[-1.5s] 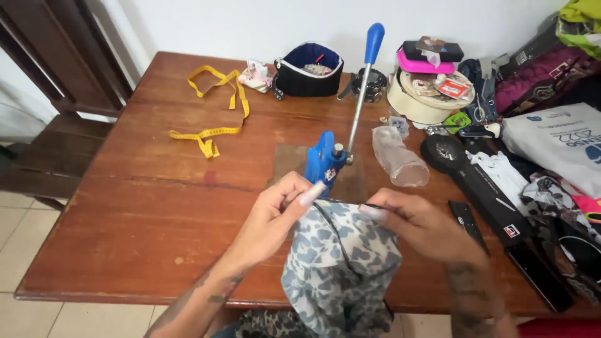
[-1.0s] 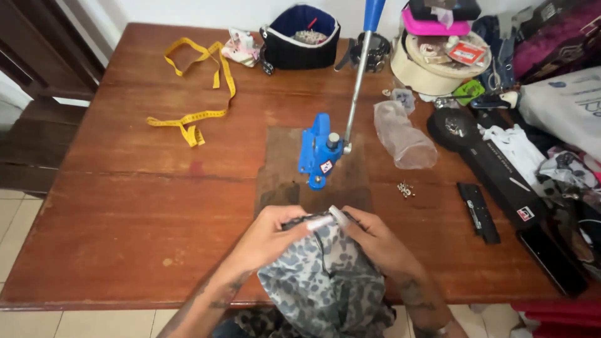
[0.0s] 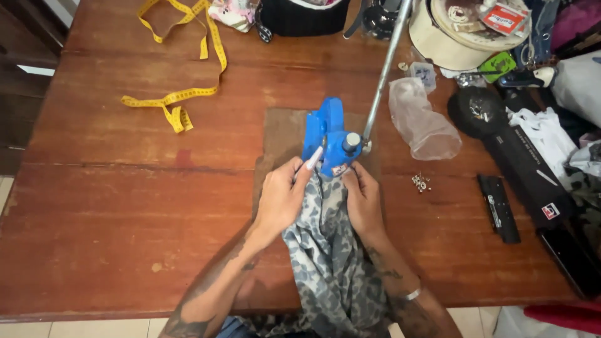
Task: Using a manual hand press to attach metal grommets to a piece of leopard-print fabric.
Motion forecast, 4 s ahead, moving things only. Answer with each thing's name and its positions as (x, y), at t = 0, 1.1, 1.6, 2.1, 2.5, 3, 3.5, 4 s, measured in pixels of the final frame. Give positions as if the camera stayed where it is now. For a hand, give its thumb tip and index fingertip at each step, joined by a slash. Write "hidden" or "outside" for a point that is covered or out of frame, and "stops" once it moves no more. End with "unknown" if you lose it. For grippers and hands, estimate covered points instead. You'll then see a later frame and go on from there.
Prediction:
left hand: (309, 164)/(302, 182) (307, 168)/(299, 183) (306, 168)/(296, 183) (310, 171)/(302, 151) (302, 177)/(323, 163) (293, 196)/(321, 184) (301, 199)/(328, 186) (299, 196)/(328, 187)
right hand: (347, 172)/(340, 178) (341, 174)/(338, 186) (339, 174)/(338, 186) (336, 175)/(336, 188) stops

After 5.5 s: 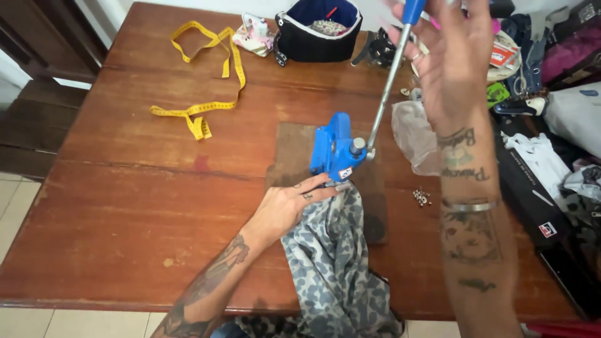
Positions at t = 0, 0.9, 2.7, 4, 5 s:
grey leopard-print fabric: (331, 258) (329, 260) (321, 248) (334, 258) (335, 252)
blue-handled metal lever of the hand press: (396, 64) (378, 221) (362, 229) (390, 66) (391, 75)
left hand: (286, 204)/(335, 192) (292, 200)/(333, 191) (297, 204)/(333, 193) (307, 192)/(335, 191) (297, 168)/(289, 147)
right hand: outside (410, 303)/(375, 292) (344, 314)/(340, 310) outside (354, 175)/(351, 175)

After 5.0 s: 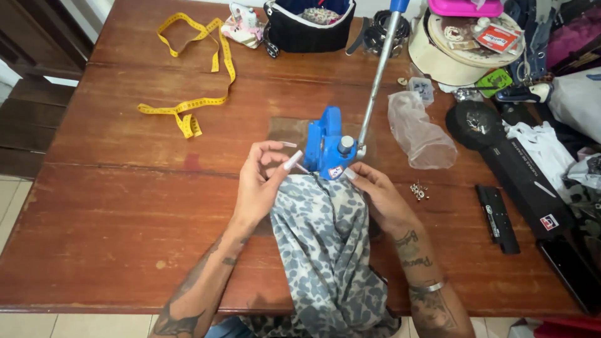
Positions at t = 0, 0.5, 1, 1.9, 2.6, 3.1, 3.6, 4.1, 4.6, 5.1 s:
grey leopard-print fabric: (329, 252) (325, 251) (322, 261) (336, 275) (324, 282) (326, 282) (324, 277) (325, 283) (332, 281) (331, 284)
left hand: (288, 166)/(279, 145) (288, 158)/(285, 142) (289, 202)/(286, 192) (270, 216)/(263, 221) (257, 224)/(258, 223) (262, 224)/(270, 225) (278, 219)/(275, 224) (288, 227)/(287, 226) (284, 228)/(285, 220) (284, 228)/(284, 221)
right hand: (348, 172)/(344, 172) (350, 174)/(346, 173) (347, 205)/(350, 194) (403, 216)/(408, 224) (364, 220)/(366, 230) (370, 219)/(368, 220) (366, 218)/(363, 220) (358, 222)/(358, 223) (427, 201)/(449, 200) (428, 200)/(436, 199)

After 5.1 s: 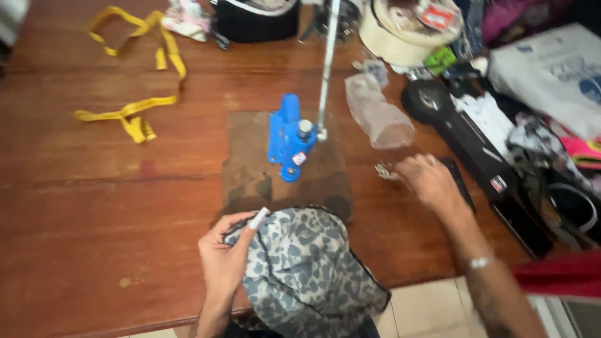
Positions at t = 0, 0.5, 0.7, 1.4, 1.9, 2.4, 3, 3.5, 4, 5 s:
grey leopard-print fabric: (308, 270) (305, 271) (307, 270) (307, 269) (299, 271) (304, 257) (304, 246) stops
small metal grommet: (387, 175) (308, 167) (300, 168) hidden hidden hidden hidden hidden hidden hidden
left hand: (254, 222)/(254, 215) (254, 222)/(256, 216) (254, 220)/(256, 215) (254, 219)/(258, 213) (263, 203)/(264, 195) (261, 184)/(264, 183) (274, 160)/(265, 148) (276, 155)/(269, 144) (272, 160)/(265, 149) (275, 163)/(269, 155)
right hand: (392, 176)/(400, 174) (321, 175)/(323, 167) (314, 175)/(320, 156) (294, 173)/(300, 155) (309, 217)/(306, 211) (318, 177)/(310, 178) (318, 167)/(318, 165) (306, 162)/(309, 160) (306, 164)/(312, 161) (308, 163)/(318, 157)

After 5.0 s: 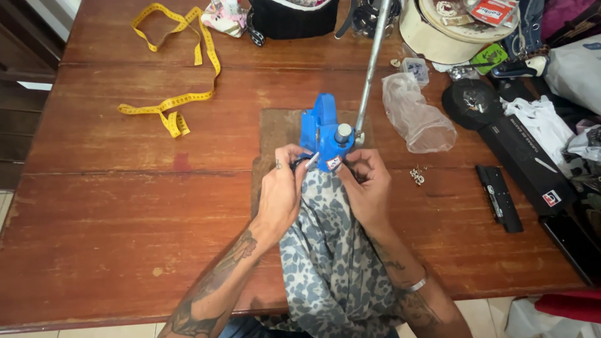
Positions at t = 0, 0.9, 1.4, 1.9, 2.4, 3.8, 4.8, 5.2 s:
left hand: (307, 163)/(301, 154) (308, 166)/(301, 156) (305, 166)/(301, 154) (305, 162)/(301, 149) (303, 161)/(301, 149) (326, 180)/(327, 168) (332, 174)/(330, 166) (331, 175)/(328, 169)
right hand: (340, 164)/(351, 158) (345, 179)/(346, 174) (337, 188)/(315, 179) (344, 185)/(317, 181) (344, 186)/(315, 182) (345, 191)/(319, 183) (363, 193)/(331, 191) (362, 196)/(333, 195)

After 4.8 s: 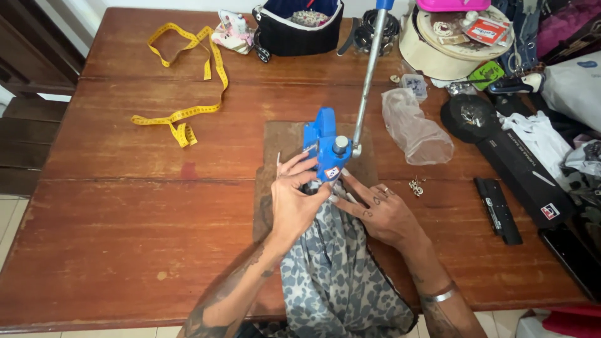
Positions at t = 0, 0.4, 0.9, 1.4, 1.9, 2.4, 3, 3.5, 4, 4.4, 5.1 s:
grey leopard-print fabric: (338, 265) (337, 265) (337, 267) (334, 270) (324, 269) (314, 256) (313, 263) (335, 275) (336, 271) (333, 272) (331, 261)
blue-handled metal lever of the hand press: (372, 64) (372, 64) (372, 64) (388, 59) (362, 241) (358, 228) (349, 245) (393, 116) (371, 53) (369, 60) (369, 60)
left hand: (332, 182)/(330, 174) (332, 184)/(329, 177) (330, 183)/(324, 177) (329, 182)/(327, 179) (332, 182)/(327, 179) (334, 182)/(327, 178) (330, 183)/(323, 176) (332, 183)/(325, 178) (331, 186)/(321, 179) (330, 188)/(319, 171) (293, 193)/(289, 181)
right hand: (362, 201)/(331, 199) (361, 204)/(333, 203) (428, 118)/(441, 91) outside outside (356, 271)/(355, 281) outside (438, 2)/(415, 80) outside (370, 127)/(377, 109) (355, 176)/(349, 179)

